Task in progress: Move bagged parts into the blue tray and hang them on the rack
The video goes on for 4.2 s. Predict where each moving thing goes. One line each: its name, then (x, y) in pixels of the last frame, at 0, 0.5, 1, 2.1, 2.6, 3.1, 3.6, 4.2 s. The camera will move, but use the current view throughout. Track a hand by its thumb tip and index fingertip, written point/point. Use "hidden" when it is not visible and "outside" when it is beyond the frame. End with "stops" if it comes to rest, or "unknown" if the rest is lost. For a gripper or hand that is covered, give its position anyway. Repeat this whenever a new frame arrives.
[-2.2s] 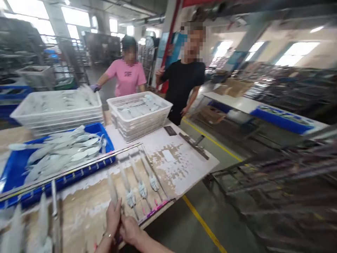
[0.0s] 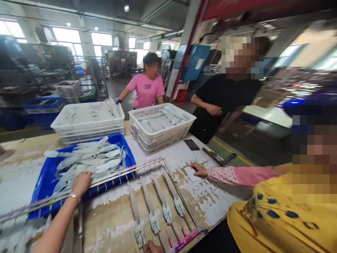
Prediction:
translucent blade-shaped part with white wrap: hidden hidden outside outside (106, 249) (107, 249) (111, 243) (118, 223)

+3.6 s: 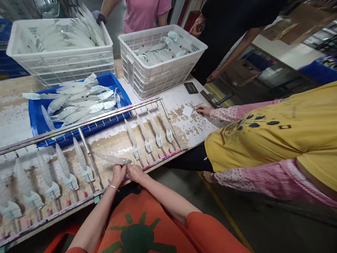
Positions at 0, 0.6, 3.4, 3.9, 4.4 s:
translucent blade-shaped part with white wrap: (113, 160) (117, 149) stops
translucent blade-shaped part with white wrap: hidden hidden hidden (61, 188) (93, 167)
left hand: (125, 164)/(126, 163) (122, 148)/(125, 154) unknown

